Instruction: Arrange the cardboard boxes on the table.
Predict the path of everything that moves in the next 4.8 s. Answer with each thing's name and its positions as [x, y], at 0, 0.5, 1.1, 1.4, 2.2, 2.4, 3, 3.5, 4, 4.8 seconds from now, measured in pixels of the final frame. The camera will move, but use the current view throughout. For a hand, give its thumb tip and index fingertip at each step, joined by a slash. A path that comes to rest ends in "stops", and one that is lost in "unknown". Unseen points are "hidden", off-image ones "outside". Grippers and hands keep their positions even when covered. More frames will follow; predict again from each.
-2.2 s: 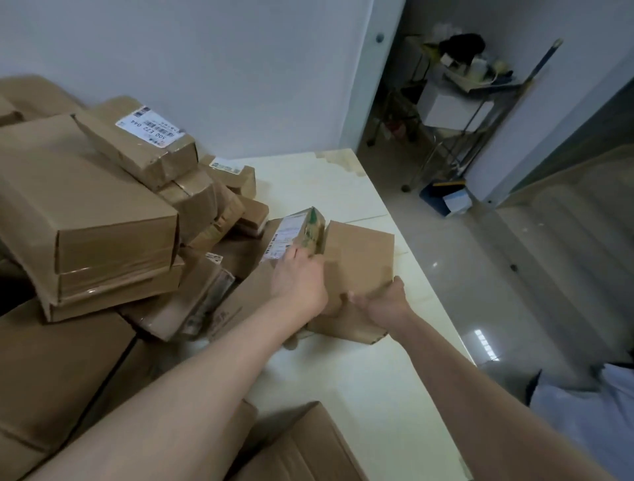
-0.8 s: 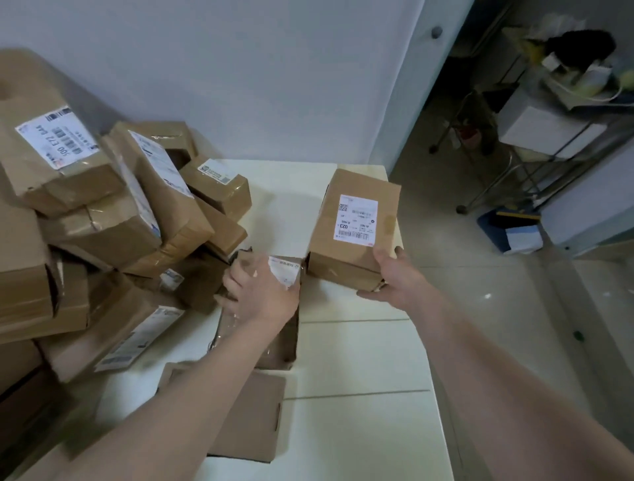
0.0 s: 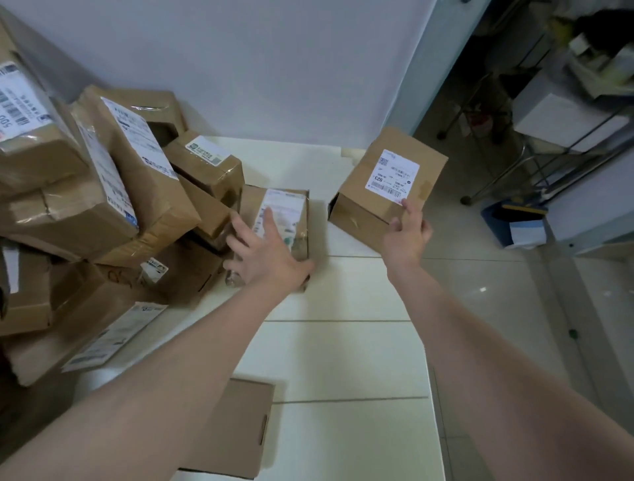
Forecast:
tall brown box with white label: [388, 188] [367, 165] stops
box with green leaf logo: [272, 233] [296, 168] [290, 164] stops
small box with corner label: [25, 119] [25, 119] [274, 231] [292, 242] [278, 248] [279, 231] stops
taped box with large blue-edged label: [69, 198] [69, 198] [69, 198] [69, 198] [69, 198] [69, 198] [77, 200] [291, 227] [364, 267] [361, 235]
left hand: [315, 261]/[267, 207] [307, 204]/[297, 172] [313, 242]/[331, 217] [243, 253]/[255, 223] [271, 271]/[253, 243] [259, 244]/[260, 206] [162, 218]/outside [307, 279]/[265, 230] [318, 302]/[300, 268] [334, 271]/[319, 229]
right hand: [398, 226]/[400, 200] [397, 201]/[394, 174] [327, 239]/[336, 236] [293, 264]/[324, 253] [303, 251]/[305, 240] [308, 235]/[320, 225] [223, 204]/[178, 238] [335, 257]/[319, 261] [383, 273]/[388, 274] [389, 262]/[405, 252]

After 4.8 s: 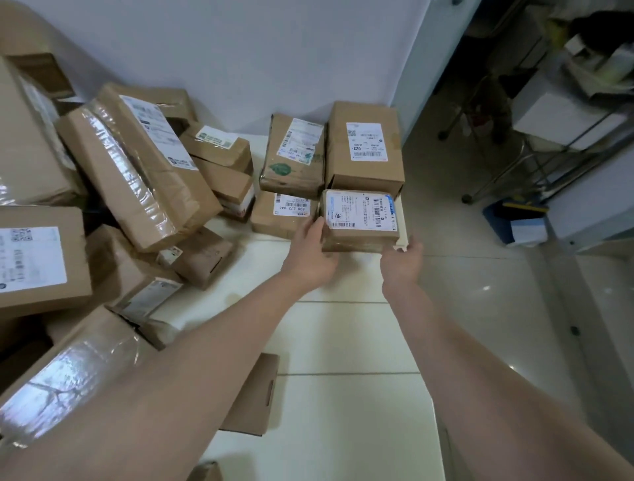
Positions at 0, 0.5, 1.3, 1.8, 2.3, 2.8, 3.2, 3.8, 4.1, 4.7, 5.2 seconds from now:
medium taped box with white and blue label: [74, 377] [74, 377] [338, 325] [374, 287] [374, 273] stops
flat mailer box with slanted label: [250, 395] [250, 395] [250, 395] [250, 395] [213, 387] [323, 352] [372, 360] [375, 342] stops
box with red-cornered label: [206, 473] [206, 473] [206, 473] [206, 473] [206, 473] [206, 473] [206, 473] [206, 473] [206, 473] outside [290, 464]
left hand: [335, 251]/[322, 214] [223, 337]/[182, 250] [322, 336]/[273, 279] [342, 318]/[335, 278] [195, 357]/[160, 342] [238, 294]/[240, 312] [325, 360]/[324, 357] [265, 379]/[256, 351] [167, 447]/[181, 409] outside outside
right hand: [387, 246]/[403, 238] [290, 303]/[285, 303] [381, 342]/[380, 332] [399, 334]/[409, 304] [319, 365]/[320, 371] [383, 321]/[381, 335] [432, 380]/[432, 382] [400, 404]/[408, 388] [307, 462]/[305, 463] outside outside

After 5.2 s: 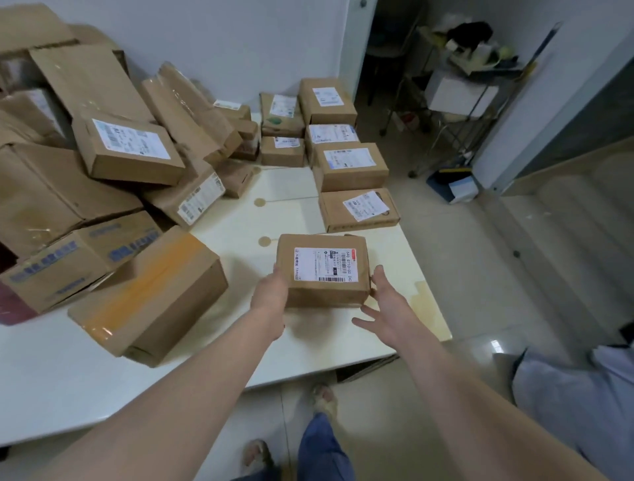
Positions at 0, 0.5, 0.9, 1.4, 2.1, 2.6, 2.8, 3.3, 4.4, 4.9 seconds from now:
box with red-cornered label: [323, 270] [370, 249] [375, 242] stops
orange-taped box marked 14-10: [151, 296] [151, 296] [151, 296] [151, 296] [226, 230] [263, 217] [278, 172] [287, 161] [284, 166] [284, 166]
shallow box with 010 label: [129, 146] [129, 146] [129, 146] [129, 146] [129, 146] [129, 146] [129, 146] [129, 146] [225, 200] [287, 227]
left hand: [275, 260]/[276, 275] [350, 250]/[337, 249] [345, 226]/[319, 222] [216, 208]/[201, 181] [210, 176]/[214, 175] [249, 219]/[242, 209] [261, 179]/[253, 167] [268, 178]/[261, 171] [186, 172]/[187, 174] [272, 240]/[275, 227]
right hand: [377, 265]/[366, 277] [402, 243]/[407, 243] [401, 232]/[416, 231] [260, 212]/[259, 216] [246, 188]/[272, 188] [264, 210]/[280, 212] [285, 179]/[307, 175] [298, 174]/[307, 168] [241, 188]/[247, 207] [290, 240]/[297, 223]

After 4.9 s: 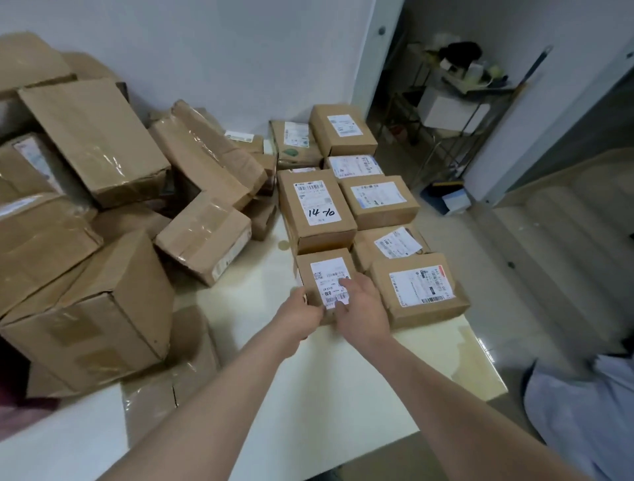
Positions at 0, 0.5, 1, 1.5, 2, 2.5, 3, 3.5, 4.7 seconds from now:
large worn taped box: [99, 312] [99, 312] [102, 313] [135, 262] [206, 281] [327, 306] [456, 375] [460, 363] [451, 338]
left hand: [321, 304]/[320, 286] [269, 268]/[249, 240] [119, 296]/[59, 286] [142, 330]/[48, 249] [182, 290]/[142, 240] [298, 290]/[304, 269] [429, 346]/[438, 319] [414, 354]/[423, 320] [230, 258]/[192, 225]
right hand: [339, 301]/[342, 278] [317, 279]/[310, 268] [172, 278]/[180, 289] [194, 248]/[177, 263] [235, 277]/[245, 268] [333, 348]/[326, 321] [457, 394]/[437, 376] [458, 374]/[453, 376] [266, 251]/[278, 249]

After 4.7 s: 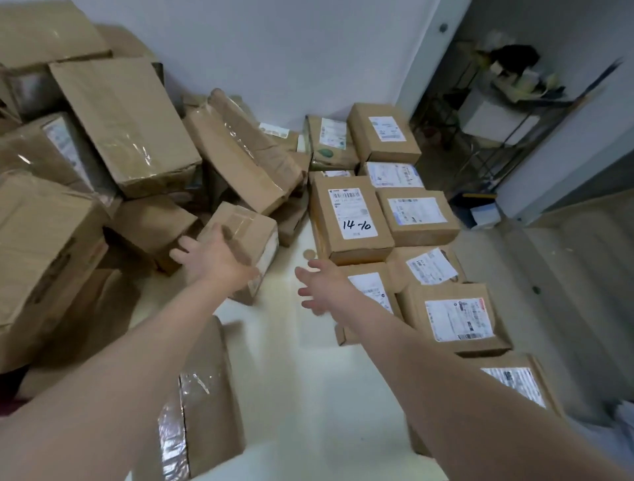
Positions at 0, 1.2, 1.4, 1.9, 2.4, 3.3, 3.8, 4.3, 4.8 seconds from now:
taped box with bold 8 on label: [238, 248] [293, 369] stops
long creased taped box: [244, 151] [254, 182] [250, 217] [232, 298] stops
small box with green-print sticker: [278, 136] [278, 136] [278, 136] [278, 136] [274, 135] [280, 132] [290, 128] stops
small cross-taped box: hidden [212, 109] [212, 109] [212, 109] [212, 109] [212, 109] [219, 105] [219, 118] [227, 127]
left hand: [255, 269]/[219, 228] [261, 114]/[259, 110] [257, 121]/[253, 127] [247, 157]/[249, 152] [234, 99]/[244, 118] [242, 127]/[234, 115] [252, 124]/[235, 93] [237, 128]/[226, 131] [223, 116]/[226, 140]
right hand: [295, 266]/[306, 263] [279, 132]/[288, 136] [273, 151]/[286, 152] [263, 157]/[270, 172] [296, 109]/[296, 116] [271, 152]/[277, 131] [285, 140]/[290, 133] [244, 120]/[259, 115] [250, 121]/[251, 122]

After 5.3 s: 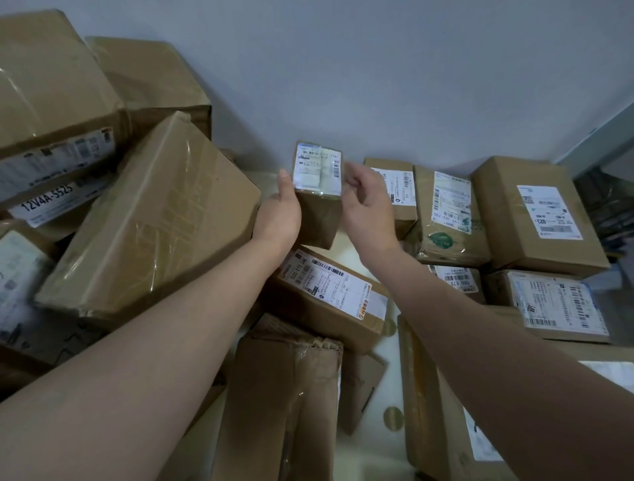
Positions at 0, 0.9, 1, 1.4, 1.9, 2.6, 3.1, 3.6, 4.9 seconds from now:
small cross-taped box: [317, 193] [341, 193] stops
narrow box with orange-marked label: [330, 296] [345, 277] [359, 279] [366, 266] [374, 274] stops
thin flat brown box: [360, 385] [360, 385] [360, 385] [360, 385] [360, 385] [316, 379] [342, 414] [380, 457] outside
large box with glossy clear tape: [154, 223] [154, 223] [154, 223] [154, 223] [215, 258] [194, 312] [279, 321] [295, 325] [310, 299]
left hand: [283, 171]/[290, 196] [322, 251]/[311, 238] [332, 255]/[317, 239] [350, 288]/[369, 267] [276, 272]/[210, 169] [297, 360]/[320, 311] [316, 361]/[335, 317] [345, 408]/[378, 366] [255, 265]/[247, 234]
right hand: [346, 184]/[345, 163] [334, 314]/[371, 250] [342, 303]/[397, 259] [358, 303]/[380, 273] [350, 327]/[343, 342] [318, 455]/[351, 388] outside/[382, 418] outside/[409, 444] [389, 289]/[349, 295]

